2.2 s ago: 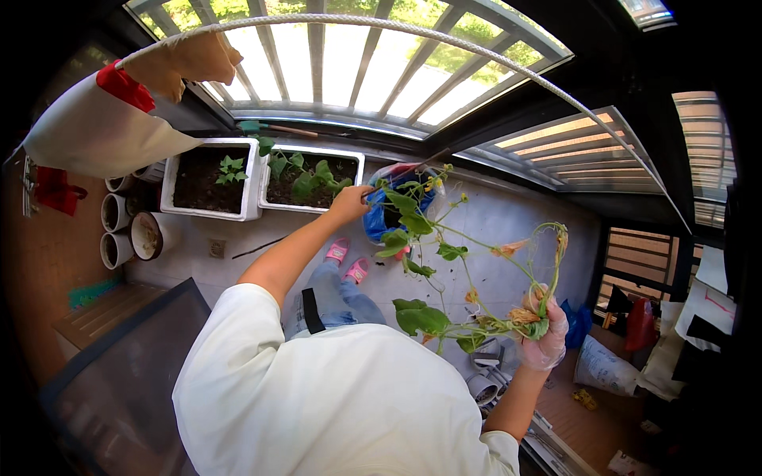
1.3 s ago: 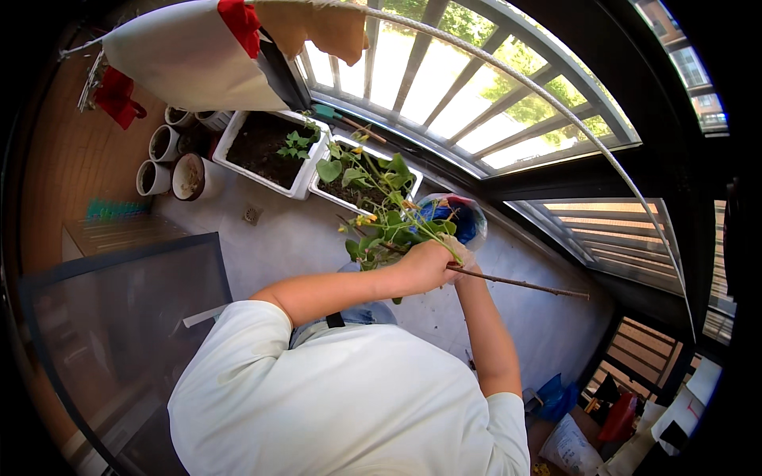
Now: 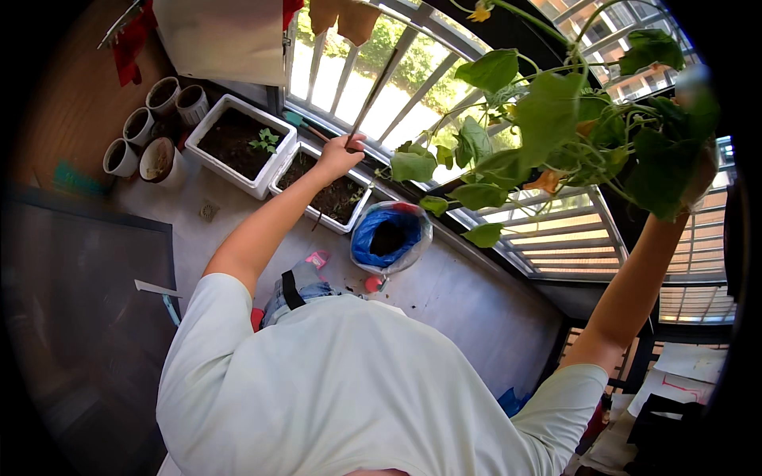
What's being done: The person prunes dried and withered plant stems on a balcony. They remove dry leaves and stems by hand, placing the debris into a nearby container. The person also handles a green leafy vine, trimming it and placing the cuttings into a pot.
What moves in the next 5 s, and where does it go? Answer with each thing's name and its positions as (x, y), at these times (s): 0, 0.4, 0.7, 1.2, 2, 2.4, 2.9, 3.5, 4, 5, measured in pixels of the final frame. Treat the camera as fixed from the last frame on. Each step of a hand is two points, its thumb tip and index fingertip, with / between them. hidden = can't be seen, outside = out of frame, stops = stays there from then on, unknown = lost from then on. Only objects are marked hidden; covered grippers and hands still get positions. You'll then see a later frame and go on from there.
green leafy vine bunch: (566, 131) (574, 101) (435, 107) (179, 196) (125, 142) (111, 122) (106, 132) (114, 120) (145, 147) (164, 169)
thin brown wooden stick: (352, 134) (333, 132) (224, 140) (144, 144) (99, 140) (100, 123) (96, 144) (74, 209) (88, 230) (104, 224)
left hand: (363, 156)/(362, 139) (352, 147)/(347, 141) (258, 151)/(259, 155) (166, 138)/(172, 146) (108, 144)/(99, 125) (104, 120)/(112, 112) (100, 141)/(99, 144) (83, 192)/(86, 189) (93, 219)/(95, 219) (91, 224)/(95, 230)

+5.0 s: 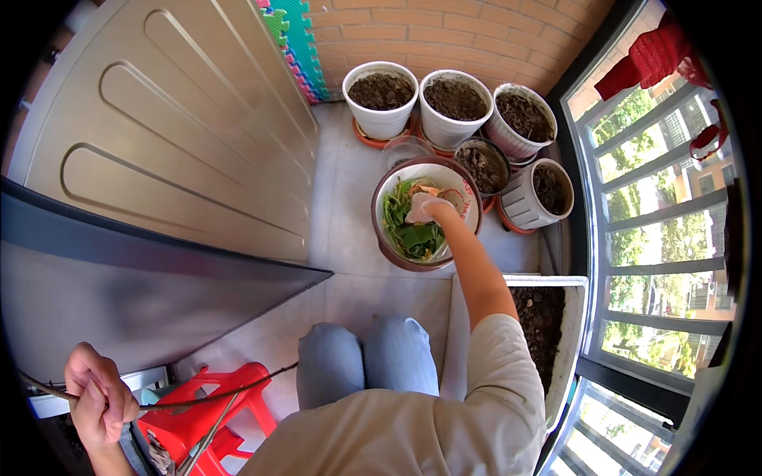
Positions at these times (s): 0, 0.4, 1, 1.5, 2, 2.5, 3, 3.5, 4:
thin brown wooden stick: (137, 406) (97, 376) outside hidden hidden hidden hidden hidden outside
left hand: (86, 377)/(99, 379) (114, 352)/(134, 366) unknown
right hand: (409, 223)/(415, 217) (411, 220)/(413, 216) outside/(248, 469) unknown

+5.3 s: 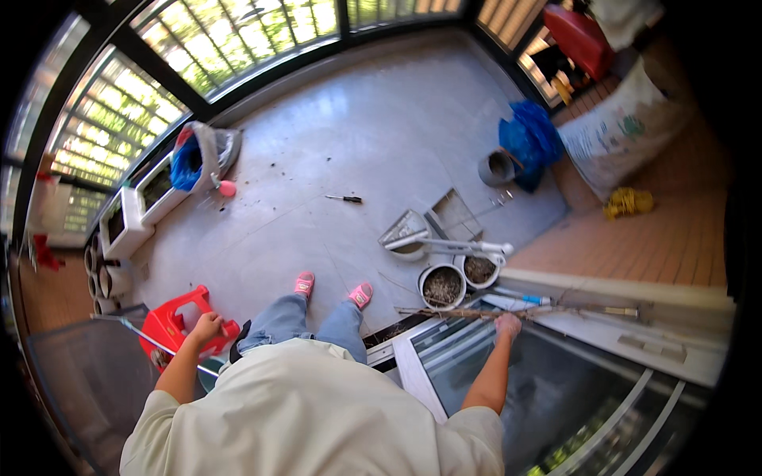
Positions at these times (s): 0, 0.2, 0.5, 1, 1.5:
thin brown wooden stick: (494, 314) (478, 314) hidden hidden hidden
left hand: (222, 319)/(227, 320) (222, 331)/(224, 331) (220, 357)/(225, 360) (200, 354)/(203, 353) (197, 349)/(203, 348)
right hand: (506, 312)/(502, 314) (489, 312)/(485, 315) (408, 293)/(405, 296) (344, 258)/(342, 258) (267, 187)/(269, 189)

